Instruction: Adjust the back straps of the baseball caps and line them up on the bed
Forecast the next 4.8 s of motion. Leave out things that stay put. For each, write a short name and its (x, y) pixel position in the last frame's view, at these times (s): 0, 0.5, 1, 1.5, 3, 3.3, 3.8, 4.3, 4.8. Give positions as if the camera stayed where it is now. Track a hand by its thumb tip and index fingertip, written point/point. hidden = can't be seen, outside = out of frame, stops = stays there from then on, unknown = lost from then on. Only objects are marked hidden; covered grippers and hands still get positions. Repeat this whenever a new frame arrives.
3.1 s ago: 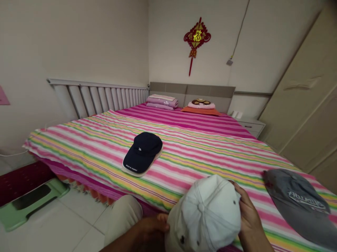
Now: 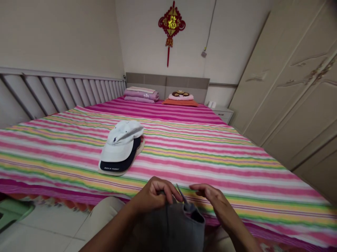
gray baseball cap with white lettering: (176, 228) (174, 220) (176, 226) (174, 229) (175, 232) (177, 227) (178, 232) (179, 227) (175, 222)
left hand: (170, 198)/(173, 204) (165, 193)/(167, 190) (174, 203)/(175, 196) (174, 197)/(173, 196) (175, 199)/(174, 202) (174, 199)/(173, 201) (167, 198)/(164, 195) (166, 201)/(171, 191) (160, 185)/(158, 180)
right hand: (203, 189)/(194, 190) (182, 199)/(183, 202) (180, 202)/(179, 197) (183, 200)/(177, 193) (181, 199)/(176, 193) (183, 189)/(178, 198) (187, 187)/(191, 198) (191, 181)/(194, 193) (197, 178)/(197, 190)

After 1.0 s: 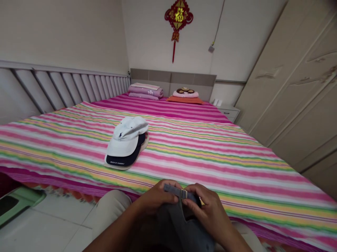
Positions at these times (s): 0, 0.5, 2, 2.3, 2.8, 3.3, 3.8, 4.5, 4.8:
gray baseball cap with white lettering: (182, 220) (180, 223) (180, 226) (183, 222) (184, 226) (185, 222) (181, 217) (180, 198) (177, 188)
left hand: (179, 199)/(180, 192) (180, 193)/(178, 192) (181, 195)/(179, 198) (180, 195)/(179, 196) (173, 193)/(170, 191) (172, 196)/(177, 187) (165, 180)/(163, 175) (160, 205)/(168, 199) (148, 199)/(153, 191)
right hand: (186, 198)/(184, 193) (189, 196)/(183, 189) (186, 195)/(181, 189) (189, 185)/(184, 194) (192, 184)/(196, 195) (197, 178)/(199, 190) (203, 175)/(203, 188) (195, 180)/(192, 173) (205, 169)/(203, 166)

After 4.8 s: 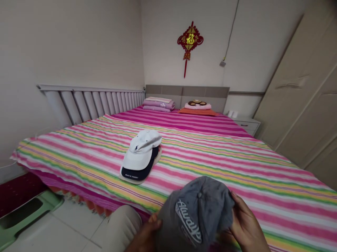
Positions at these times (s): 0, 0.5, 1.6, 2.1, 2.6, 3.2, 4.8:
white baseball cap: (142, 148) (142, 148) (142, 148) (134, 174) (138, 173) (146, 175) (145, 177)
gray baseball cap with white lettering: (195, 213) (167, 146) (140, 153) (143, 151) (145, 150) (154, 150) (156, 154)
navy baseball cap: (143, 172) (143, 172) (143, 172) (142, 177) (145, 176) (154, 178) (165, 175)
left hand: (162, 222)/(168, 212) (154, 142)/(156, 136) (125, 164)/(122, 168) (129, 167)/(130, 166) (132, 171)/(130, 166) (139, 172)/(138, 166) (184, 192)/(182, 209)
right hand: (227, 193)/(224, 190) (233, 202)/(232, 202) (230, 205)/(233, 206) (230, 206)/(233, 206) (231, 205)/(233, 206) (230, 205)/(233, 205) (221, 198)/(216, 218)

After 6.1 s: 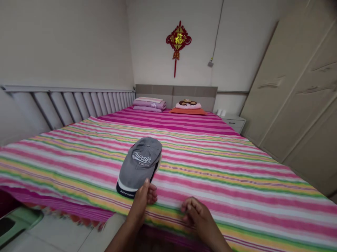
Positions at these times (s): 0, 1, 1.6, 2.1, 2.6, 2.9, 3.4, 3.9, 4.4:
gray baseball cap with white lettering: (141, 161) (141, 160) (181, 184) (196, 216) (199, 226) (198, 230) (200, 230) (194, 240) (184, 246)
left hand: (147, 179)/(154, 189) (133, 180)/(129, 179) (165, 206)/(166, 195) (165, 203)/(167, 207) (171, 212)/(179, 197) (169, 217)/(176, 198) (175, 193)/(178, 185) (178, 192)/(178, 191) (178, 190)/(180, 194)
right hand: (188, 202)/(185, 212) (180, 212)/(175, 231) (234, 195)/(204, 183) (217, 198)/(214, 200) (224, 209)/(219, 207) (224, 208)/(212, 212) (235, 213)/(213, 210) (238, 220)/(228, 218) (231, 208)/(224, 212)

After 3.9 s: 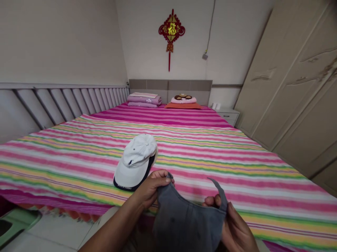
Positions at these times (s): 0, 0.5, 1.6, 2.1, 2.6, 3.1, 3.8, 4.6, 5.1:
gray baseball cap with white lettering: (187, 221) (177, 227) (174, 233) (172, 233) (171, 231) (171, 231) (170, 234) (170, 232) (171, 229)
left hand: (172, 181)/(172, 180) (171, 178)/(173, 182) (180, 198)/(180, 193) (177, 196)/(177, 193) (174, 196)/(174, 192) (175, 196)/(175, 193) (175, 197)/(174, 194) (175, 201)/(175, 195) (177, 194)/(175, 199)
right hand: (228, 201)/(219, 200) (221, 191)/(215, 195) (188, 193)/(188, 199) (183, 195)/(183, 201) (182, 193)/(182, 202) (180, 196)/(181, 200) (180, 196)/(182, 201) (180, 197)/(184, 196) (177, 204)/(176, 196)

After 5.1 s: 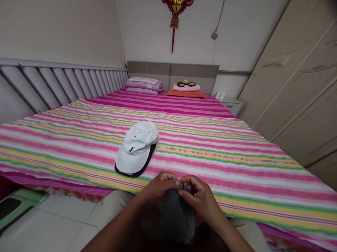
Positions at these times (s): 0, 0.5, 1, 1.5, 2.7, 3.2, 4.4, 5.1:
gray baseball cap with white lettering: (175, 215) (175, 216) (177, 214) (179, 217) (179, 218) (181, 220) (181, 221) (181, 224)
left hand: (180, 182)/(178, 187) (173, 187)/(171, 189) (181, 182)/(175, 185) (187, 186)/(185, 186) (184, 187)/(186, 186) (185, 186)/(185, 186) (185, 184)/(183, 185) (189, 190)/(188, 190)
right hand: (180, 191)/(179, 184) (183, 193)/(183, 189) (183, 183)/(186, 183) (190, 176)/(192, 179) (191, 180)/(192, 180) (189, 185)/(192, 185) (187, 189)/(184, 188) (189, 196)/(186, 195)

